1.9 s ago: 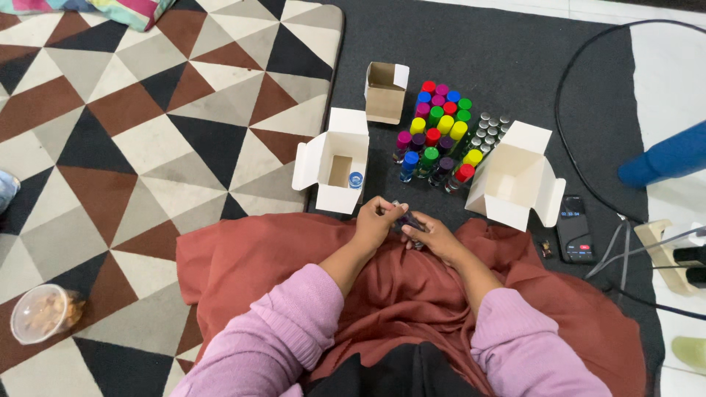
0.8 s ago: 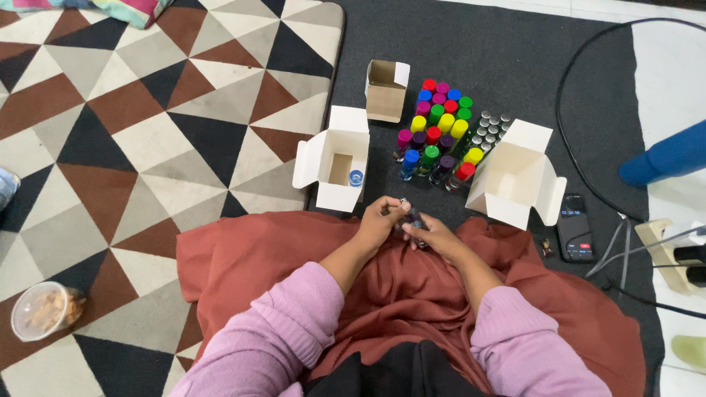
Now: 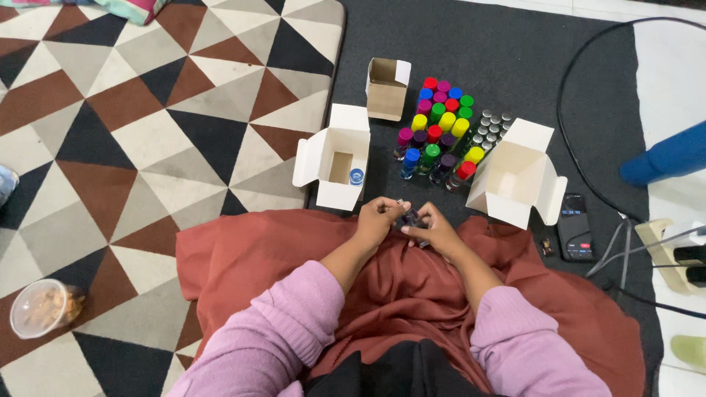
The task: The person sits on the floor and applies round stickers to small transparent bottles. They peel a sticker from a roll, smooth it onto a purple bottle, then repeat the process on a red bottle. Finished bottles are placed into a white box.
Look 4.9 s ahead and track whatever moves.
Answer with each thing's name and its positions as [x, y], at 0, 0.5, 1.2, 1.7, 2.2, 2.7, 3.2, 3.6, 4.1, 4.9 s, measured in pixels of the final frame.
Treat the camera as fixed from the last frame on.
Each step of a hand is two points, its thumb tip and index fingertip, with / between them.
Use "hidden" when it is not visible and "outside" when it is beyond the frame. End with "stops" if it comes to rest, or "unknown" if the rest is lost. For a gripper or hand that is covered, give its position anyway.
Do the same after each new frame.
right hand: [403, 230]/[415, 218] [405, 225]/[410, 218] [407, 221]/[404, 221] [405, 222]/[409, 217] [409, 216]/[406, 216] [415, 208]/[403, 212] [406, 225]/[404, 214] [405, 225]/[411, 215] [407, 219]/[408, 219] [405, 228]/[406, 224]

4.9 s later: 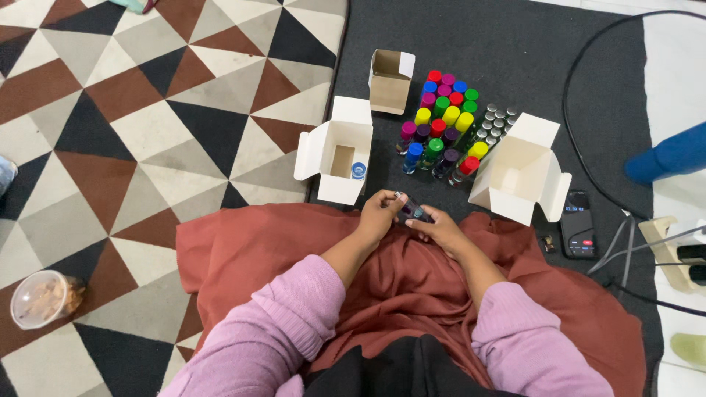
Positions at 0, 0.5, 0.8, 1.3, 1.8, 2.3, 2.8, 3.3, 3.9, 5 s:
right hand: [407, 223]/[408, 219] [407, 224]/[413, 214] [408, 220]/[414, 213] [411, 209]/[409, 211] [419, 202]/[408, 205] [405, 222]/[406, 216] [406, 221]/[415, 213] [409, 215]/[413, 212] [415, 204]/[408, 209] [409, 214]/[417, 207]

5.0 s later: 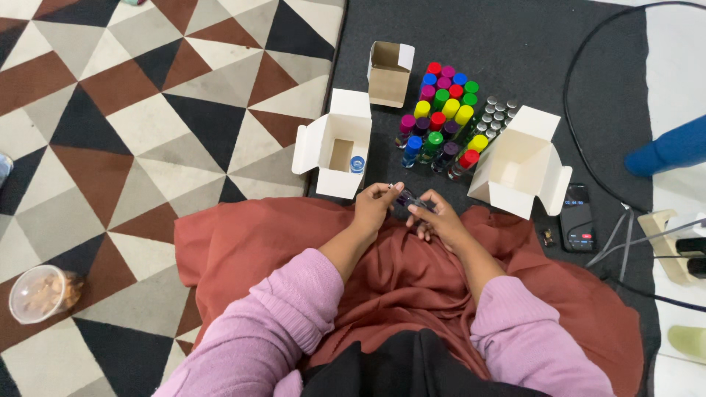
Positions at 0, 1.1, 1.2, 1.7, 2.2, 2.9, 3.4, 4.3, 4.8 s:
left hand: [403, 185]/[397, 191] [398, 186]/[400, 185] [397, 187]/[399, 188] [400, 184]/[397, 190] [403, 183]/[401, 187] [408, 188]/[408, 181] [403, 185]/[401, 186] [402, 184]/[400, 189] [411, 187]/[408, 185]
right hand: [409, 208]/[417, 201] [412, 208]/[415, 201] [409, 211]/[415, 203] [413, 203]/[411, 210] [419, 196]/[410, 210] [429, 188]/[417, 212] [410, 213]/[419, 199] [417, 199]/[411, 208] [425, 194]/[416, 210]

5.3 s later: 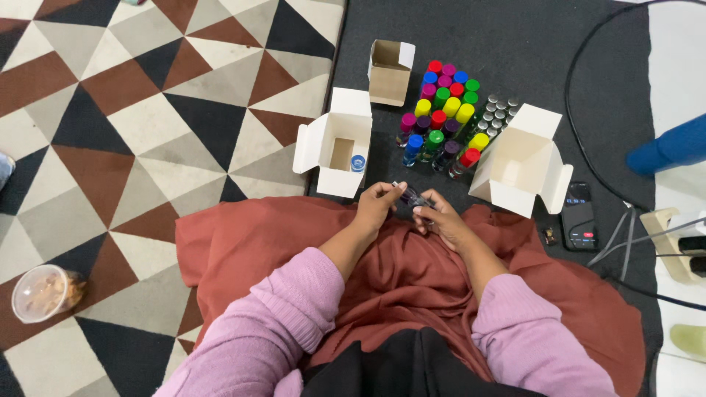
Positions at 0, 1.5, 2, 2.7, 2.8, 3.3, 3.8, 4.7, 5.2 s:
left hand: [404, 185]/[399, 190] [403, 180]/[403, 183] [400, 182]/[399, 188] [399, 182]/[395, 190] [399, 181]/[396, 190] [400, 178]/[398, 180] [403, 177]/[403, 178] [405, 180]/[404, 176] [403, 182]/[397, 187]
right hand: [413, 210]/[416, 202] [419, 196]/[410, 206] [414, 203]/[410, 203] [414, 212]/[419, 198] [413, 212]/[419, 198] [415, 206]/[420, 199] [421, 199]/[419, 201] [423, 193]/[413, 205] [412, 210]/[419, 194]

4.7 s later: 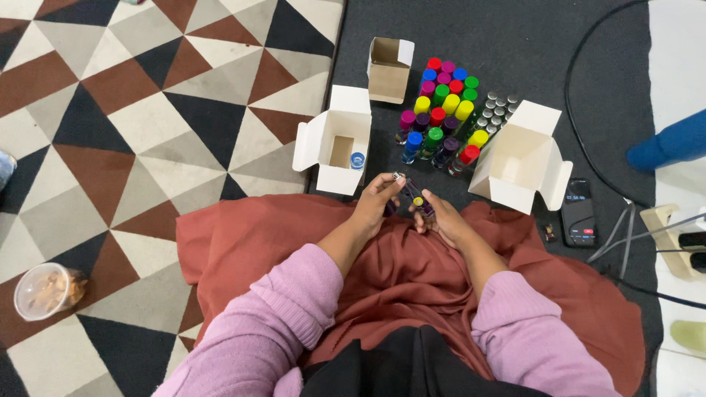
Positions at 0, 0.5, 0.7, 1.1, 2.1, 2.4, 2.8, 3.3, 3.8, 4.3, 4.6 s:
left hand: [405, 178]/[404, 174] [403, 180]/[397, 185] [400, 180]/[392, 188] [399, 178]/[394, 185] [403, 176]/[402, 175] [403, 176]/[404, 174] [396, 178]/[396, 182] [397, 176]/[393, 186] [395, 174]/[393, 182] [397, 176]/[394, 185] [397, 177]/[389, 188]
right hand: [423, 191]/[413, 203] [412, 208]/[419, 192] [411, 209]/[418, 195] [410, 208]/[418, 196] [419, 196]/[415, 200] [421, 193]/[410, 210] [413, 201]/[409, 202] [413, 206]/[416, 199] [411, 207]/[413, 206] [417, 198]/[410, 205] [412, 210]/[410, 199]

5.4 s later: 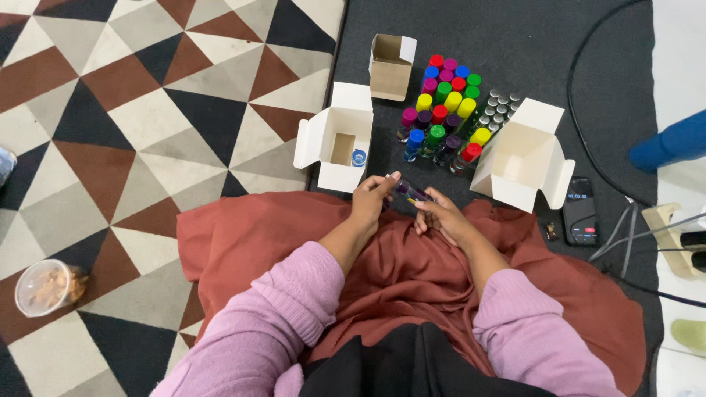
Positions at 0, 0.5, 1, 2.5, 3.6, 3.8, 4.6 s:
right hand: [416, 205]/[418, 203] [415, 203]/[415, 205] [419, 196]/[412, 208] [415, 195]/[408, 209] [411, 204]/[415, 189] [412, 203]/[415, 193] [426, 189]/[416, 195]

